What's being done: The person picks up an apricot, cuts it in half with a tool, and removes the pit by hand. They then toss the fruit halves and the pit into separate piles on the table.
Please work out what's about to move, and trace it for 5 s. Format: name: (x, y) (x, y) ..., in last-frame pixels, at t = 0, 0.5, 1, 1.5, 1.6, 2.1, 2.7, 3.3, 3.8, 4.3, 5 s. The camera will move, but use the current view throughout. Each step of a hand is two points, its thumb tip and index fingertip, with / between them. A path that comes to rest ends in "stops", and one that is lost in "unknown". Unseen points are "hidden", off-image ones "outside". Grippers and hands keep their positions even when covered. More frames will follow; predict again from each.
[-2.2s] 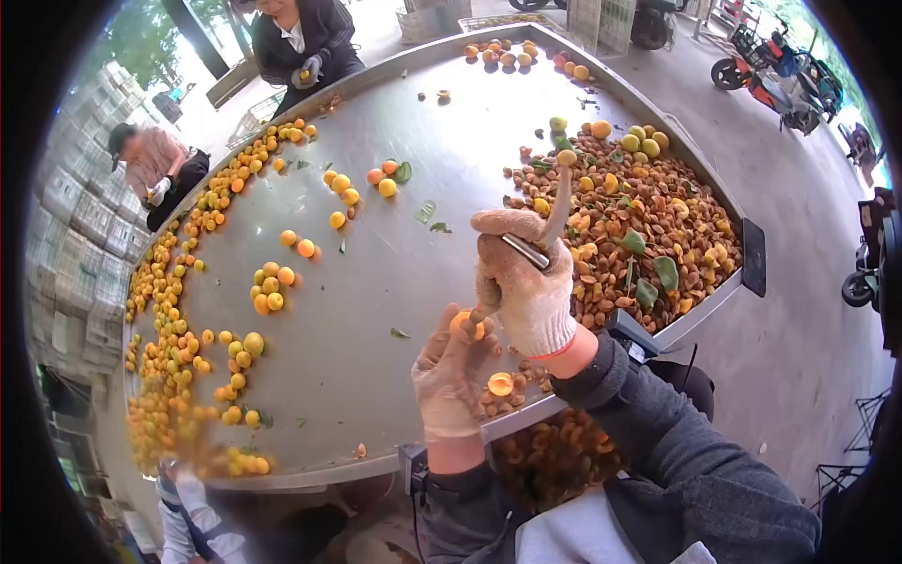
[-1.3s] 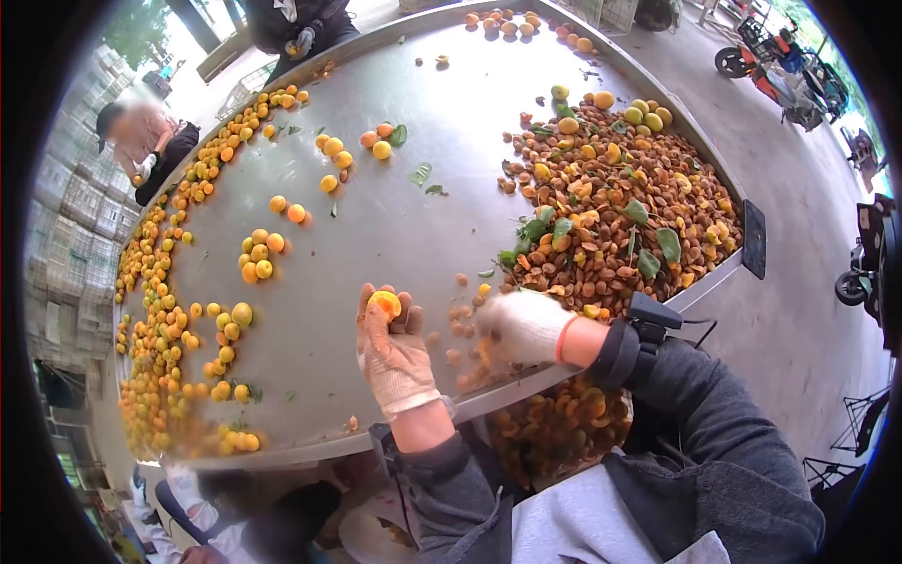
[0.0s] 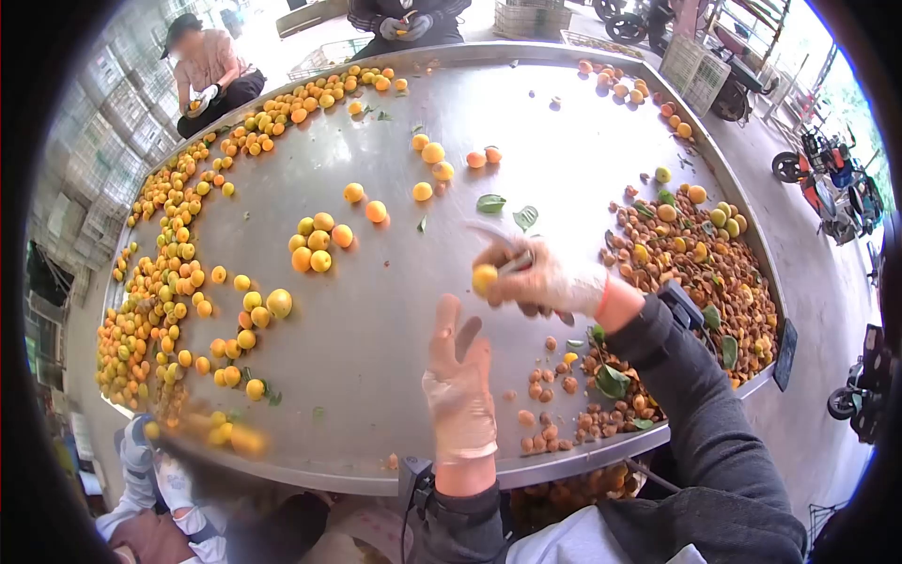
curved knife with red handle: (516, 262) (555, 400) (554, 412) (561, 414) (573, 419) (628, 388) (640, 378) (691, 334) (633, 269) (608, 314) (563, 363)
yellow apricot: (485, 279) (496, 381) (530, 400) (535, 402) (548, 402) (587, 397) (545, 387) (551, 370) (563, 372) (514, 350) (503, 367)
yellow apricot half: hidden hidden hidden hidden hidden hidden (587, 397) (562, 323) stops
left hand: (482, 335)/(461, 303) (490, 403)/(493, 353) (546, 421)/(515, 376) (565, 425)/(531, 379) (573, 424)/(546, 378) (606, 417)/(589, 377) (541, 396)/(540, 356) (541, 370)/(552, 349) (552, 358)/(559, 347) (543, 350)/(510, 331) (526, 360)/(531, 345)
right hand: (492, 288)/(481, 275) (544, 424)/(530, 402) (548, 420)/(532, 406) (546, 443)/(537, 439) (555, 452)/(549, 449) (605, 413)/(609, 369) (600, 407)/(588, 392) (663, 308)/(659, 278) (604, 272)/(592, 251) (581, 325)/(570, 310) (555, 378)/(544, 360)

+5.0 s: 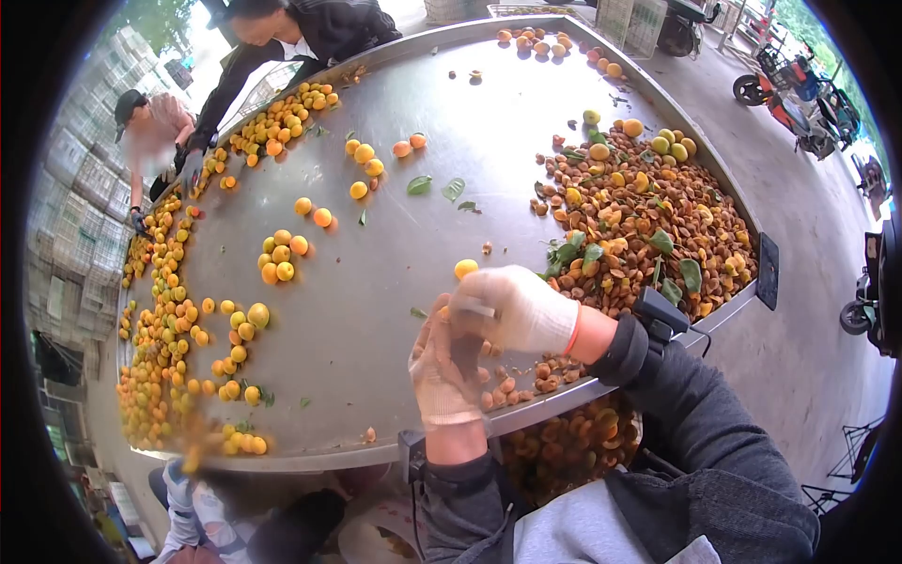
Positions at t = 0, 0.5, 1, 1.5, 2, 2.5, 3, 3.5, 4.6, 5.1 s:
curved knife with red handle: (476, 309) (454, 257) (427, 181) (358, 200) (421, 305) (477, 356) (484, 353) (511, 309) (536, 229) (516, 313)
yellow apricot half: (467, 269) (442, 272) hidden hidden hidden hidden hidden hidden hidden hidden
yellow apricot: (358, 190) (358, 190) (358, 190) (355, 205) (395, 315) (423, 337) (468, 346) (498, 329) (483, 325) (421, 330)
left hand: (438, 312)/(449, 299) (393, 328)/(403, 313) (532, 409)/(548, 366) (355, 318)/(367, 297) (383, 318)/(389, 295) (400, 350)/(419, 319) (474, 351)/(449, 321) (504, 341)/(490, 306) (467, 318)/(468, 302) (436, 316)/(414, 304)
right hand: (471, 324)/(456, 309) (449, 285)/(454, 265) (409, 209)/(412, 199) (360, 206)/(351, 196) (407, 327)/(389, 303) (466, 368)/(446, 352) (479, 388)/(469, 386) (491, 328)/(493, 304) (505, 215)/(495, 199) (517, 332)/(504, 316)

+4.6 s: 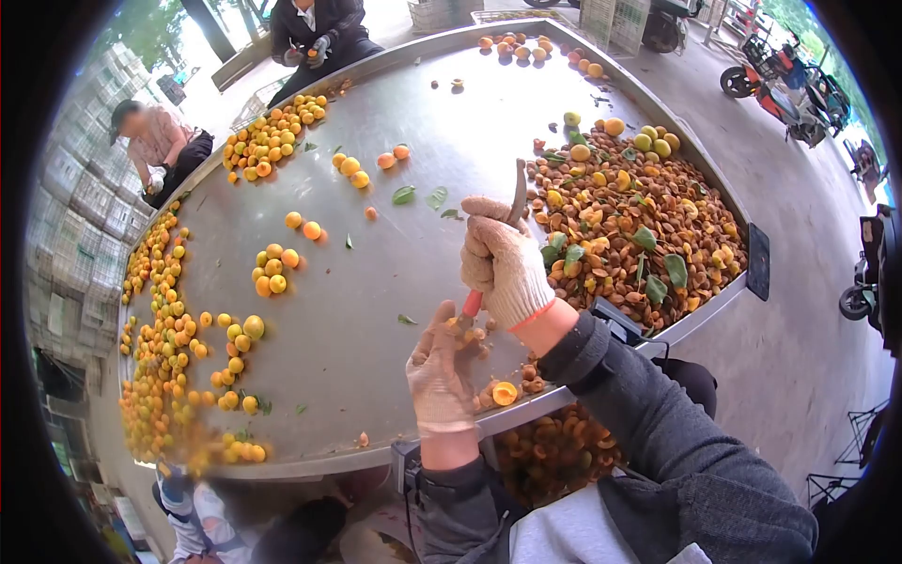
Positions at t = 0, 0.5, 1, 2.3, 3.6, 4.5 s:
curved knife with red handle: (507, 233) (495, 315) (462, 281) (320, 308) (472, 353) (543, 394)
yellow apricot: (462, 329) (404, 334) (426, 349) hidden hidden hidden
yellow apricot half: (503, 393) (503, 393) (437, 333) hidden hidden hidden
yellow apricot: (278, 283) (278, 283) (278, 283) (339, 321) (395, 334) (429, 338)
left hand: (445, 321)/(448, 306) (417, 321)/(395, 310) (396, 324)/(414, 309) (305, 341)/(311, 323) (389, 349)/(368, 317) (416, 355)/(409, 326)
right hand: (475, 220)/(466, 206) (497, 334)/(485, 319) (431, 302)/(432, 285) (307, 332)/(316, 315) (467, 370)/(449, 372) (537, 422)/(526, 407)

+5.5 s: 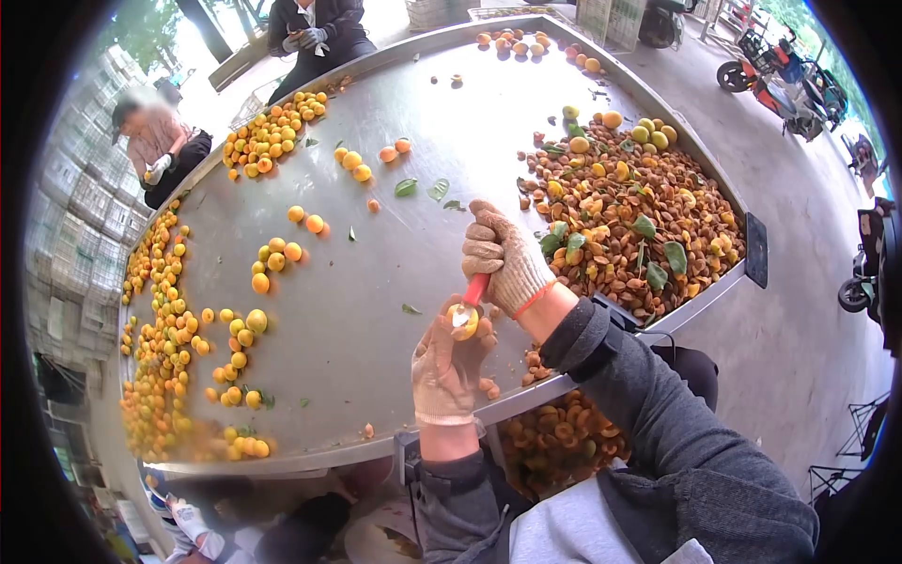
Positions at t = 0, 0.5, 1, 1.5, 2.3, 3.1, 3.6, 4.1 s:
curved knife with red handle: (482, 268) (549, 202) (314, 231) (306, 261) (464, 364) (471, 352) (468, 334) (454, 334)
yellow apricot: (462, 321) (443, 324) hidden hidden hidden hidden hidden hidden
orange apricot: (293, 251) (293, 251) (293, 251) (300, 273) (398, 348) (439, 340) (444, 323) (437, 321)
left hand: (458, 319)/(461, 300) (463, 320)/(448, 299) (357, 338)/(354, 314) (295, 346)/(301, 332) (390, 378)/(376, 322) (449, 351)/(388, 310) (465, 336)/(435, 304) (447, 330)/(418, 301)
right hand: (481, 211)/(478, 205) (528, 183)/(520, 171) (309, 235)/(303, 231) (300, 290)/(297, 265) (456, 385)/(438, 380) (465, 373)/(448, 357) (465, 359)/(459, 360) (448, 358)/(439, 354)

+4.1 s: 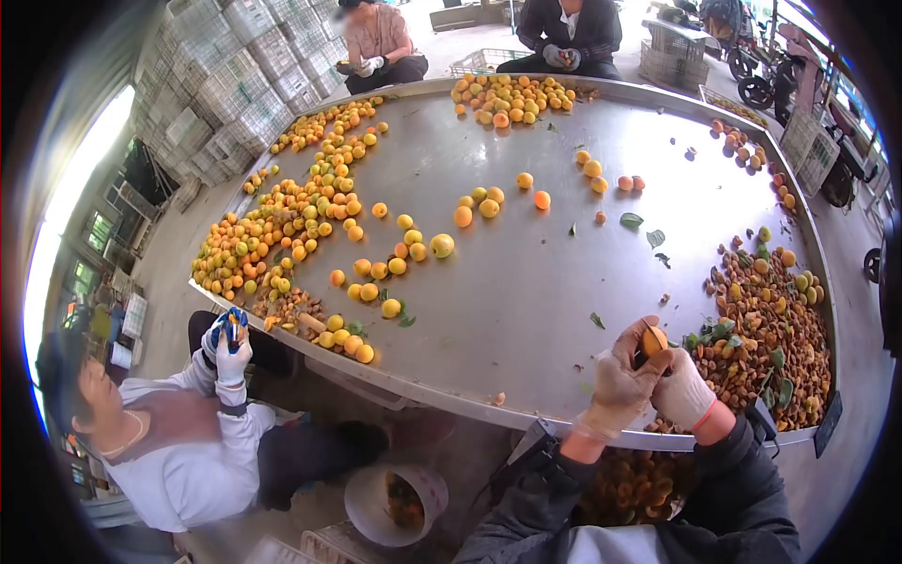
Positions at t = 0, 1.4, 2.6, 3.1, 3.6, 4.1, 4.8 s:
curved knife with red handle: (657, 358) (780, 321) (722, 319) (725, 331) (750, 329) (721, 329) (744, 318)
orange apricot: (653, 341) (662, 344) (649, 364) (648, 359) stops
left hand: (665, 352)/(650, 318) (658, 332)/(670, 319) (646, 333)/(658, 340) (639, 327)/(649, 331) stops
right hand: (641, 374)/(636, 367) (758, 307)/(755, 289) (716, 296)/(718, 286) (718, 303)/(725, 292) (739, 302)/(746, 290) (715, 303)/(723, 291) (730, 295)/(734, 283)

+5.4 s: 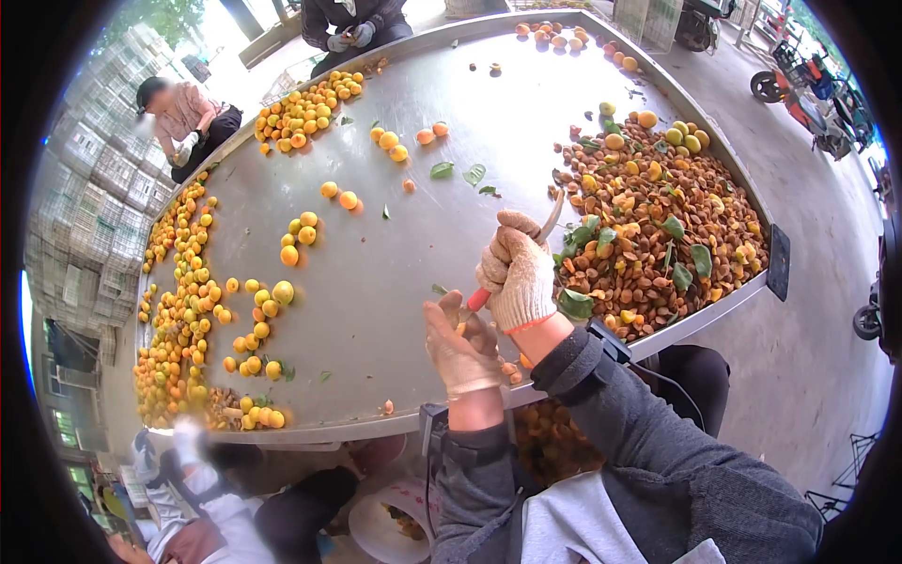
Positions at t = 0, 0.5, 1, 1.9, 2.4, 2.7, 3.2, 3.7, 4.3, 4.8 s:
curved knife with red handle: (526, 250) (519, 243) (516, 305) (500, 189) (331, 207) (350, 230) (448, 304) (452, 326) (463, 332) (484, 290)
orange apricot: (462, 326) (438, 306) (439, 319) hidden hidden hidden hidden hidden hidden hidden
orange apricot: (347, 200) (347, 200) (347, 200) (347, 200) (343, 228) (340, 250) (384, 304) (409, 310) (441, 323) (474, 312)
left hand: (424, 302)/(456, 294) (409, 298)/(418, 280) (415, 307)/(431, 293) (574, 431)/(590, 405) (337, 316)/(351, 299) (344, 312)/(343, 297) (367, 317)/(371, 290) (397, 320)/(405, 294) (446, 330)/(423, 300) (483, 324)/(462, 295)
right hand: (505, 228)/(503, 210) (478, 240)/(472, 224) (524, 325)/(527, 306) (471, 210)/(473, 198) (344, 207)/(337, 204) (332, 249)/(342, 248) (431, 317)/(418, 315) (451, 335)/(438, 330) (462, 366)/(453, 363) (468, 318)/(470, 293)

